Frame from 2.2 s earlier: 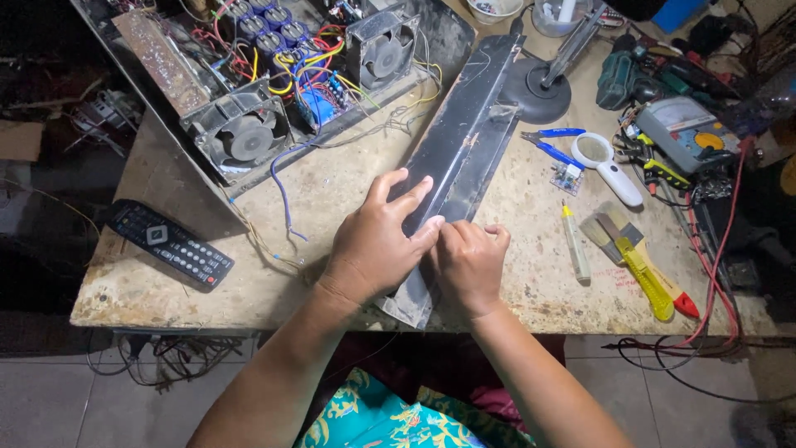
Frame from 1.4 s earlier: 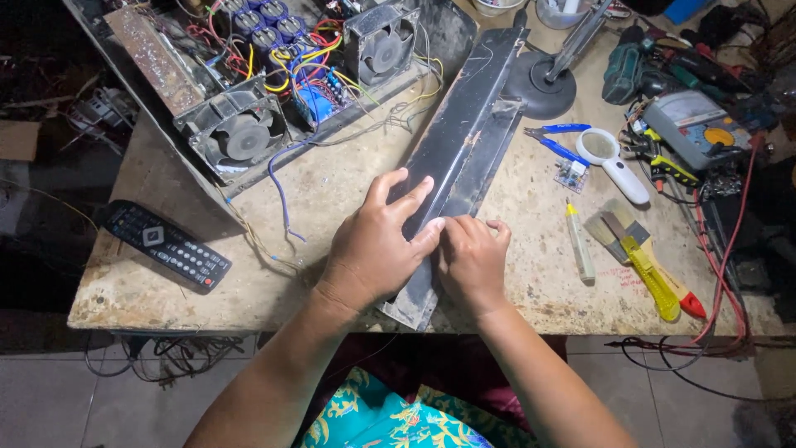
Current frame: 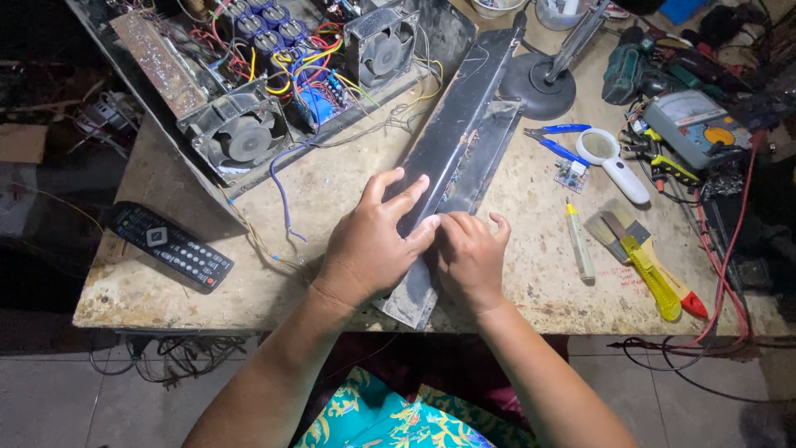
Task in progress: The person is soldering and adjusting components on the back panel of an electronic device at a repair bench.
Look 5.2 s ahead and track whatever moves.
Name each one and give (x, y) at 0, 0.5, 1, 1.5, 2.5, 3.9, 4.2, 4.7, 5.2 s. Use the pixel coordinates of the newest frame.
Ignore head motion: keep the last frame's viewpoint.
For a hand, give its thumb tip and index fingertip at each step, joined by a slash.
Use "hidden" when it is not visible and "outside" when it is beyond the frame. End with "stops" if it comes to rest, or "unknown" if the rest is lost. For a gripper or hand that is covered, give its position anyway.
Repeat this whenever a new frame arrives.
black metal back panel with connectors: (450, 174) (448, 174) (449, 174) (452, 175) (454, 176) (456, 174) (450, 180) (432, 234) (477, 225)
reddish-brown sanding stick: hidden hidden hidden hidden hidden hidden (456, 245) (569, 276) (569, 283)
left hand: (431, 223)/(425, 182) (430, 222)/(423, 181) (431, 222)/(424, 181) (435, 225)/(429, 183) (436, 226)/(429, 184) (445, 230)/(436, 189) (430, 226)/(425, 185) (381, 250)/(384, 223) (430, 242)/(428, 222)
right hand: (441, 244)/(437, 219) (441, 237)/(438, 222) (444, 239)/(439, 225) (444, 237)/(443, 233) (444, 232)/(443, 238) (441, 244)/(441, 241) (452, 235)/(454, 233) (560, 270)/(562, 261) (555, 267)/(565, 256)

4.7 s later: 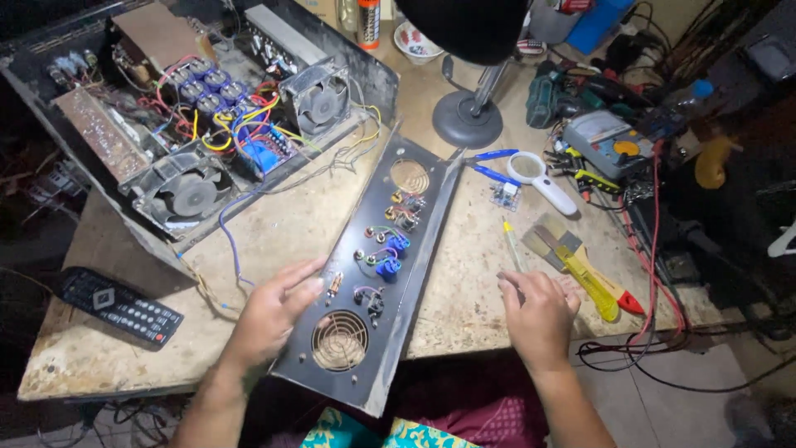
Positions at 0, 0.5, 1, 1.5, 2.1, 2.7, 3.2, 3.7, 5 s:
black metal back panel with connectors: (376, 264) (420, 250) (420, 237) (423, 238) (428, 232) stops
soldering iron: hidden (711, 241) (711, 241) (745, 253) (754, 311) (728, 296) (596, 280) (544, 268) (512, 218)
thin solder wire: hidden hidden hidden hidden hidden (338, 377) (319, 408) (402, 345) (432, 284)
left hand: (322, 285)/(327, 258) (373, 272)/(374, 252) (373, 265)/(375, 243) (380, 271)/(371, 247) (290, 360)/(283, 337) (288, 406)/(300, 394) outside/(219, 447) (383, 366)/(382, 351) (426, 297)/(434, 291)
right hand: (502, 284)/(504, 276) (496, 282)/(505, 271) (689, 256)/(683, 260) (759, 261)/(735, 260) (752, 316)/(749, 305) (769, 340)/(749, 318) (637, 290)/(635, 279) (568, 267)/(559, 264) (507, 219)/(506, 224)

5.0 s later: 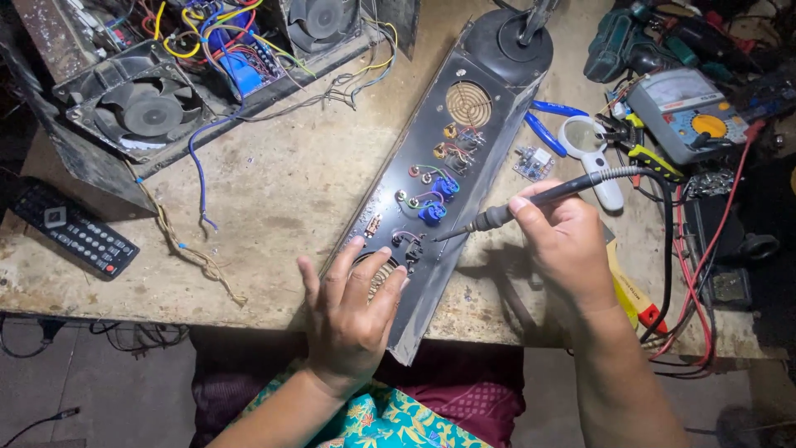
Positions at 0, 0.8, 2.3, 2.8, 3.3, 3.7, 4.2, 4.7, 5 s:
soldering iron: (516, 209) (531, 218) (506, 225) (496, 229) (491, 233) stops
left hand: (392, 284)/(403, 278) (397, 304)/(405, 290) (382, 276)/(382, 283) (380, 269)/(383, 280) (382, 266)/(382, 283) stops
right hand: (517, 201)/(515, 207) (539, 230)/(534, 216) (504, 220)/(501, 225) (497, 224)/(494, 227) (494, 229)/(488, 229) stops

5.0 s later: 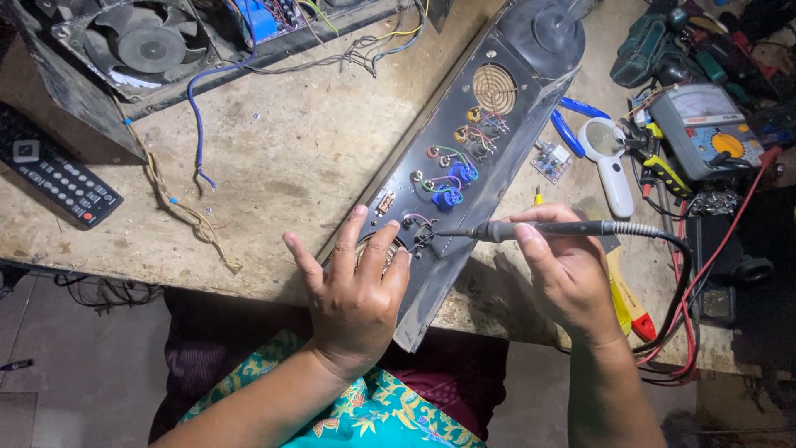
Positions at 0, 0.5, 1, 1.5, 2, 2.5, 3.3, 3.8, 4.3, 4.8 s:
soldering iron: (522, 230) (522, 231) (522, 228) (521, 230) (520, 230) (535, 229) (520, 229) (521, 229) (597, 248) (685, 298)
thin solder wire: (418, 244) (418, 243) (418, 242) (419, 242) (420, 241) (418, 242) (420, 241) (421, 240) (395, 206) (366, 168)
left hand: (401, 245)/(403, 265) (403, 244)/(405, 263) (403, 245)/(404, 264) (404, 244)/(406, 261) (405, 243)/(407, 258) (401, 244)/(405, 259) (409, 243)/(409, 258) (408, 243)/(410, 259) (395, 251)/(393, 256) (372, 225)/(347, 213)
right hand: (523, 227)/(515, 223) (524, 228)/(515, 223) (525, 226)/(515, 222) (521, 227)/(513, 223) (523, 228)/(515, 223) (541, 226)/(531, 218) (522, 227)/(517, 222) (522, 228)/(514, 221) (612, 251)/(595, 238) (720, 320)/(703, 296)

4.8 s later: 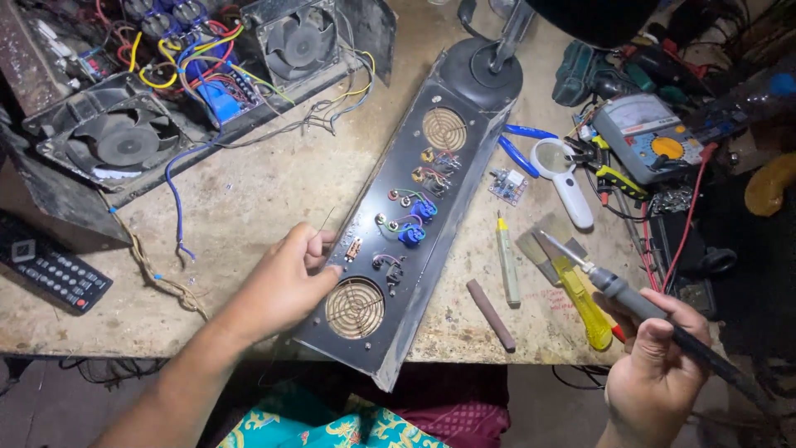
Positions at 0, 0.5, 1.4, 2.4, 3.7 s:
black metal back panel with connectors: (403, 221) (365, 225) stops
soldering iron: (634, 302) (573, 284) (487, 257) (403, 256) (397, 258)
thin solder wire: (326, 221) (248, 192) hidden (304, 277) (307, 275)
left hand: (339, 271)/(313, 265) (269, 244)/(287, 205) (139, 299)/(166, 314) (300, 291)/(298, 287) (301, 290)/(303, 286)

